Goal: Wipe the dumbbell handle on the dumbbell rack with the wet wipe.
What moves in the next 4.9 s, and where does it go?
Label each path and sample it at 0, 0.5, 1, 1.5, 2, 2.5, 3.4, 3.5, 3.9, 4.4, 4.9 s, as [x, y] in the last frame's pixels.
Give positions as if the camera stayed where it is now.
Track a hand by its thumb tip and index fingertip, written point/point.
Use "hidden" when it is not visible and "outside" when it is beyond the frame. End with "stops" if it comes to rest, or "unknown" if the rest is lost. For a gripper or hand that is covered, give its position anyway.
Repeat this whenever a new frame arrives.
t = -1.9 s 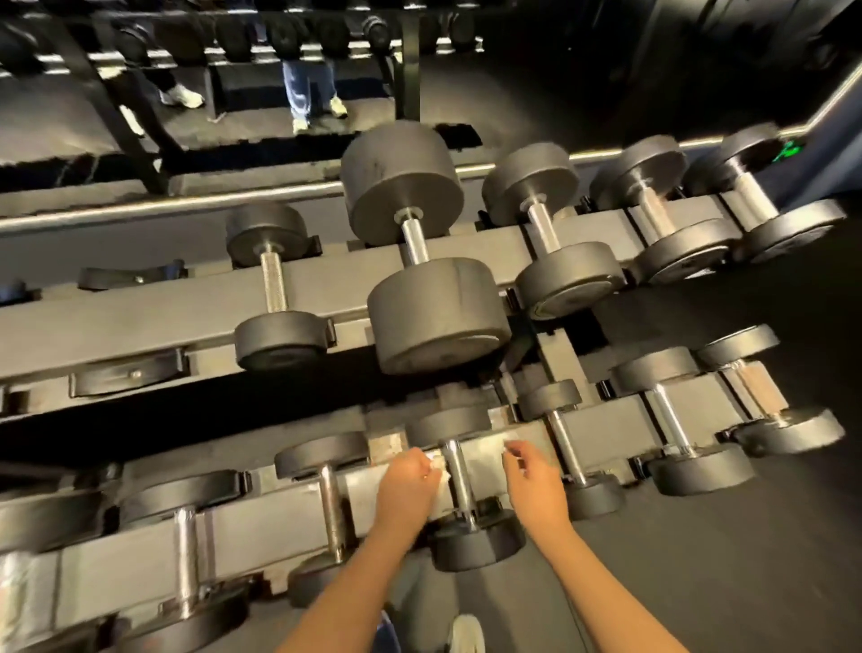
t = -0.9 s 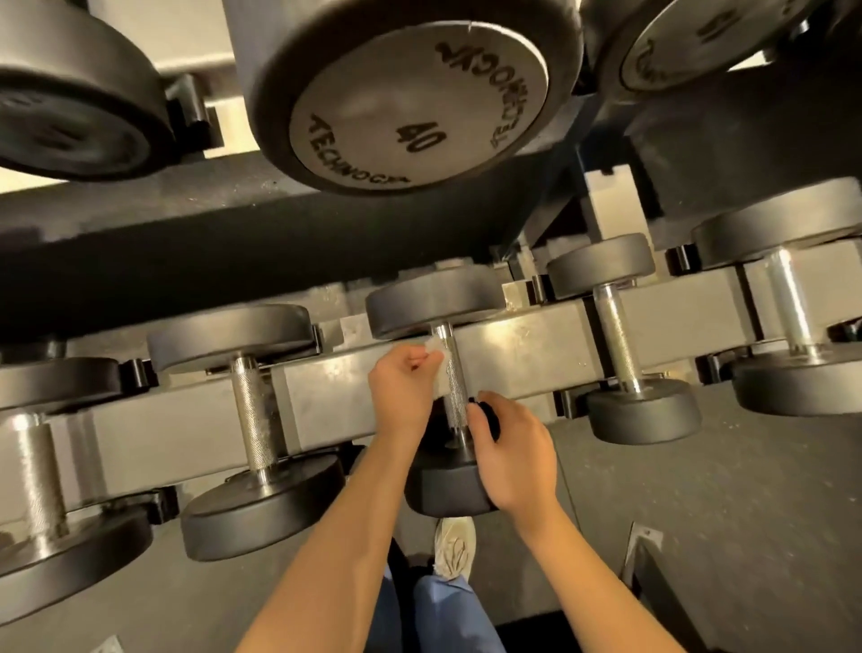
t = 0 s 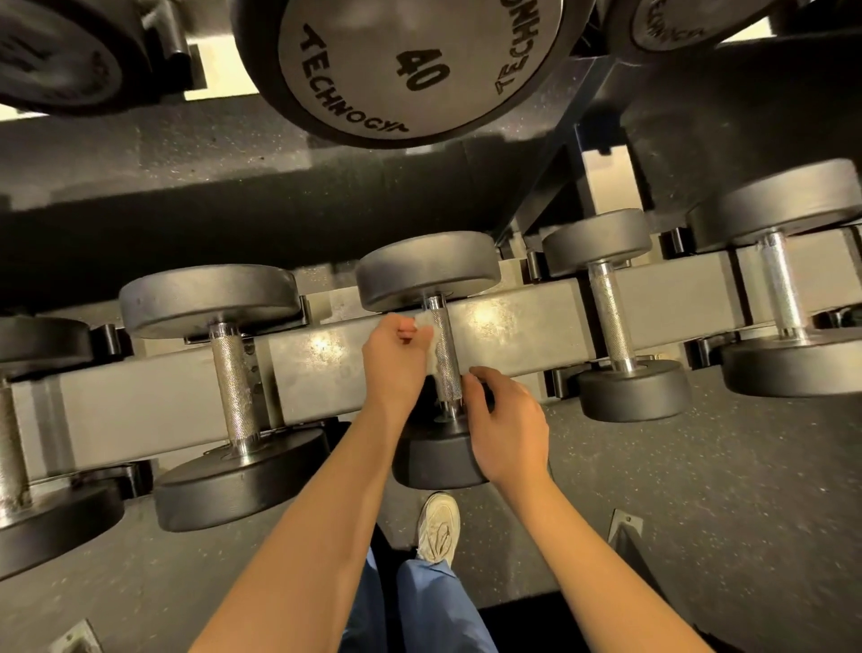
white wet wipe: [430, 334] [444, 398] [455, 366] [447, 347] [451, 326] [450, 354] [442, 330] [451, 359] [550, 335] [623, 327] [626, 321]
left hand: [427, 323]/[424, 329] [443, 371]/[449, 378] [402, 297]/[392, 256] [397, 303]/[396, 252] [396, 306]/[399, 252] [391, 310]/[396, 257] [404, 308]/[396, 254] [408, 306]/[399, 255] [496, 302]/[494, 273] [593, 282]/[607, 233] [584, 281]/[599, 242]
right hand: [470, 376]/[465, 373] [458, 379]/[453, 369] [459, 358]/[463, 350] [452, 342]/[455, 350] [450, 312]/[454, 319] [453, 348]/[460, 359] [446, 325]/[448, 325] [454, 354]/[455, 352] [554, 334]/[557, 333] [632, 316]/[627, 317] [630, 314]/[631, 320]

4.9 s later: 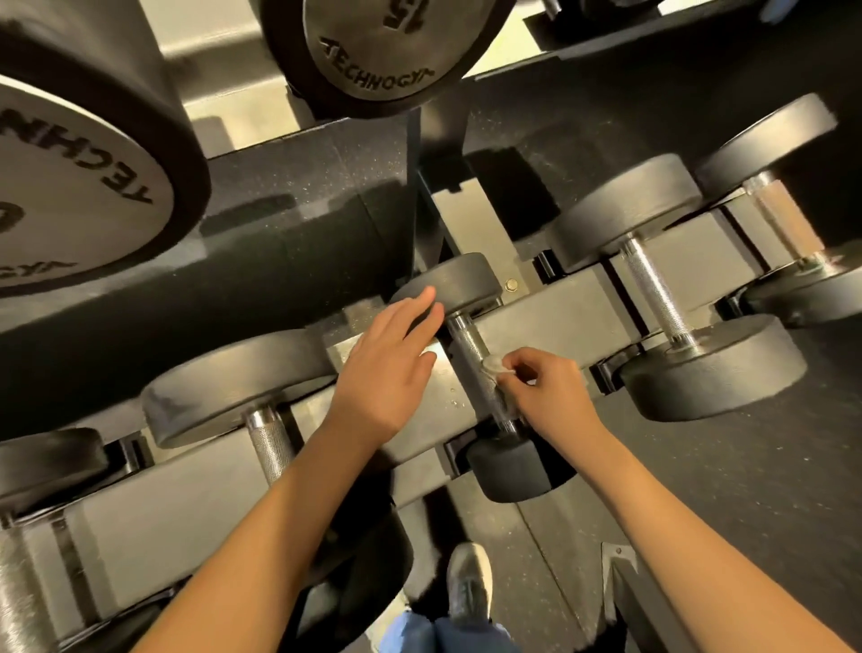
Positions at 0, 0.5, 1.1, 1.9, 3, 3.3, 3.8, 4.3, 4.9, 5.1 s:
white wet wipe: [496, 376] [483, 343] [482, 365] [477, 352] [488, 370] [501, 374] [451, 363] [481, 381] [497, 391] [479, 362]
left hand: [429, 348]/[434, 301] [443, 341]/[443, 290] [441, 358]/[435, 303] [438, 340]/[435, 295] [443, 346]/[426, 292] [465, 382]/[472, 357] [447, 347]/[443, 348] [481, 375]/[479, 378] [489, 383]/[489, 395] [475, 355]/[480, 368]
right hand: [498, 367]/[500, 374] [485, 337]/[494, 365] [480, 358]/[492, 373] [469, 344]/[480, 345] [485, 370]/[492, 370] [502, 375]/[496, 360] [519, 388]/[506, 377] [530, 387]/[518, 379] stops

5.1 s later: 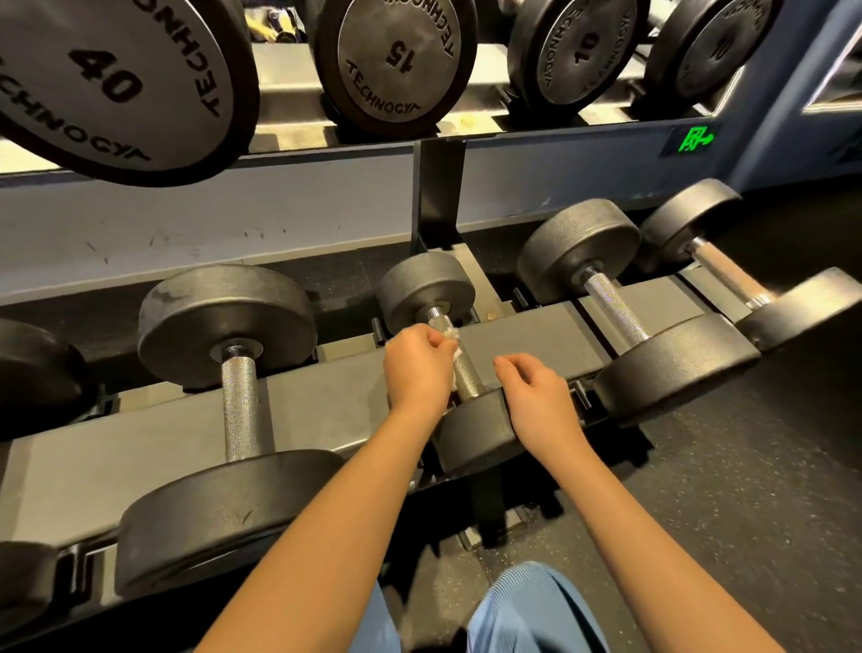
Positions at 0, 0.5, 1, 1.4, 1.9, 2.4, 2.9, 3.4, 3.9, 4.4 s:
white wet wipe: [450, 341] [475, 373] [503, 346] [580, 337] [606, 278] [611, 286] [621, 300] [640, 312] [638, 274] [622, 298]
left hand: [447, 335]/[450, 345] [469, 362]/[465, 375] [501, 335]/[490, 351] [582, 321]/[577, 331] [607, 274]/[611, 282] [609, 291]/[609, 297] [611, 297]/[613, 305] [639, 305]/[628, 312] [645, 254]/[644, 257] [590, 243]/[592, 219]
right hand: [498, 355]/[491, 358] [502, 355]/[493, 360] [639, 320]/[648, 313] [663, 296]/[670, 333] [668, 302]/[665, 290] [672, 303]/[690, 290] [677, 304]/[679, 289] [678, 303]/[673, 292] [639, 278]/[634, 273] [630, 290]/[646, 313]

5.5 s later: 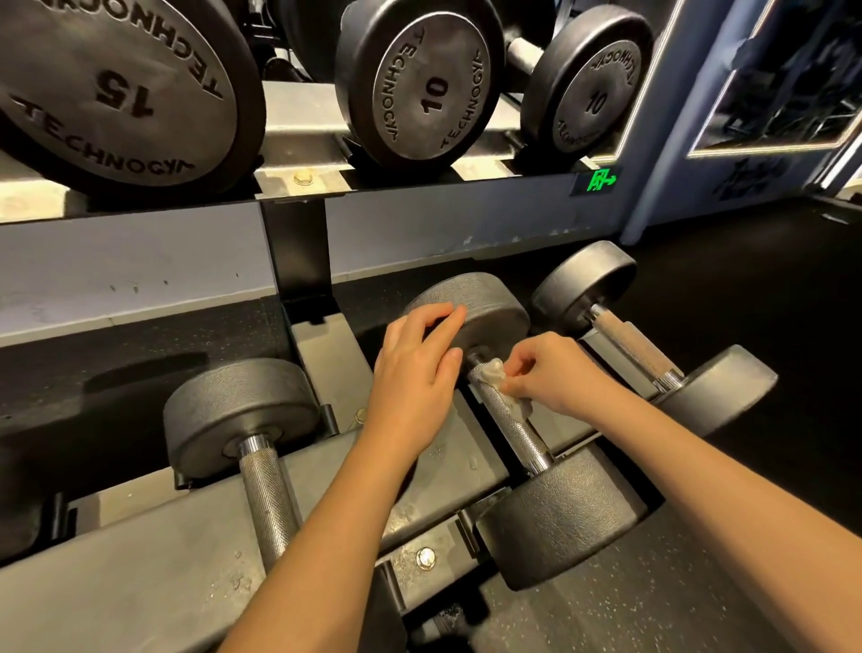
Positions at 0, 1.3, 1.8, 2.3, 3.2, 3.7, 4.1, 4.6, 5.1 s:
white wet wipe: [496, 384] [498, 380] [504, 390] [526, 419] [522, 414] [500, 382] [495, 386] [497, 402] [514, 402]
left hand: [454, 343]/[459, 300] [454, 346]/[458, 300] [454, 346]/[459, 299] [453, 346]/[459, 300] [518, 410]/[522, 363] [489, 385]/[481, 370] [481, 390]/[482, 398] [491, 403]/[486, 418] [501, 404]/[505, 406]
right hand: [499, 384]/[507, 390] [503, 381]/[504, 383] [506, 392]/[511, 389] [524, 424]/[532, 419] [518, 409]/[517, 406] [560, 397]/[550, 398] [560, 396]/[564, 432] [563, 397]/[563, 432] [568, 398]/[568, 433]

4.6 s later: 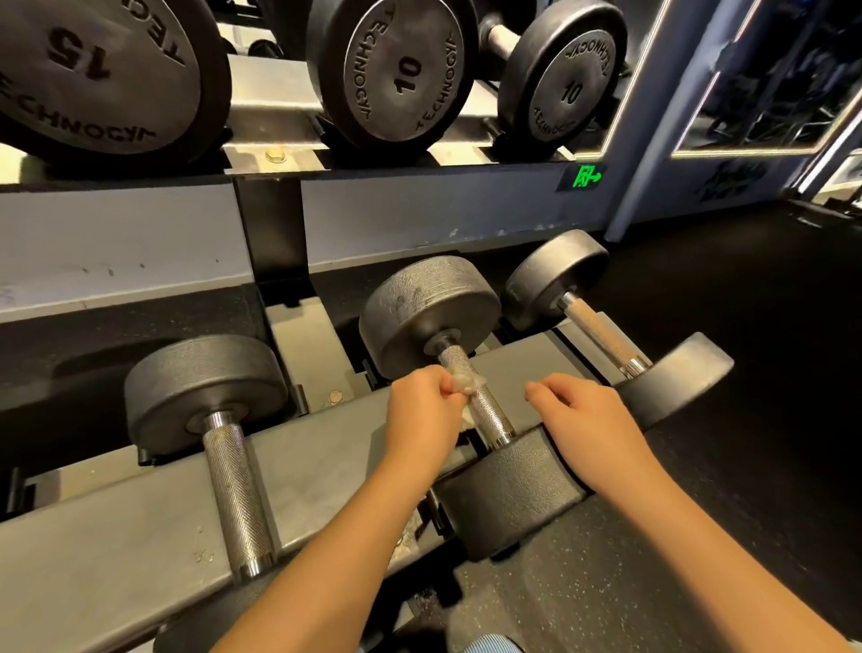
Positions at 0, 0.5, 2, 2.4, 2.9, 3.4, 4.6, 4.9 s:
white wet wipe: [466, 384] [482, 383] [463, 347] [461, 342] [462, 347] [463, 366] [585, 311] [584, 306]
left hand: [460, 384]/[455, 399] [469, 385]/[473, 387] [439, 322]/[439, 283] [439, 319]/[439, 280] [437, 318]/[440, 279] [439, 323]/[437, 286] [571, 289]/[569, 246] [576, 287]/[569, 254]
right hand: [527, 377]/[527, 411] [532, 378]/[531, 413] [463, 359]/[473, 369] [467, 356]/[471, 367] [455, 350]/[467, 365] [480, 385]/[477, 380] [600, 315]/[597, 311] [585, 297]/[605, 319]

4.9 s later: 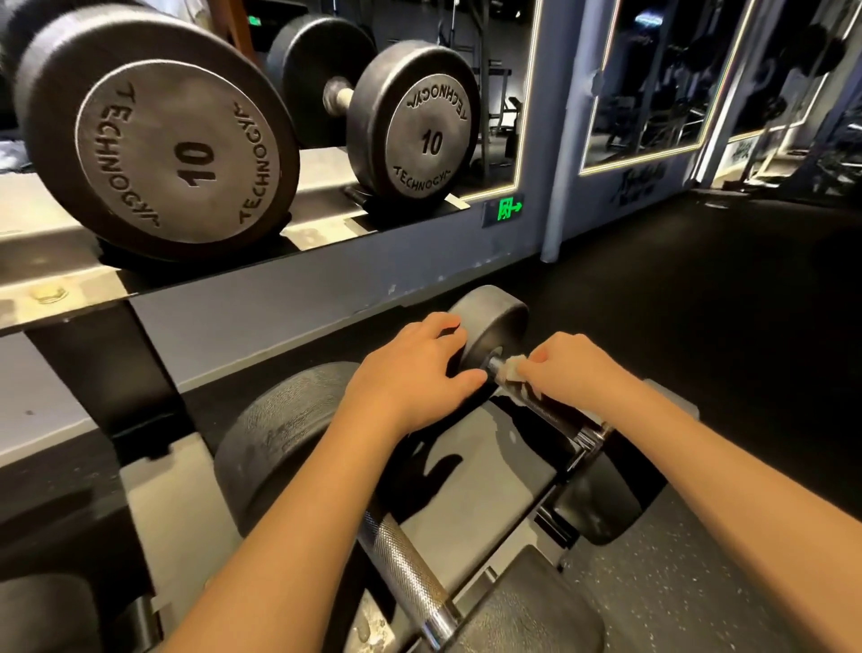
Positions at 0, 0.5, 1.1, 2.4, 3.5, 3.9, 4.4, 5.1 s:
white wet wipe: [512, 374] [501, 362] [507, 364] [546, 400] [552, 405] [560, 388] [543, 384] [535, 399]
left hand: [489, 364]/[475, 320] [489, 364]/[473, 328] [489, 365]/[475, 317] [484, 369]/[473, 326] [479, 378]/[471, 321] [502, 377]/[496, 335] [523, 367]/[527, 368] [532, 383]/[527, 368]
right hand: [511, 363]/[539, 386] [506, 354]/[503, 342] [517, 363]/[516, 352] [547, 398]/[544, 391] [552, 401]/[549, 395] [557, 387]/[549, 374] [569, 379]/[554, 364] [595, 364]/[594, 389]

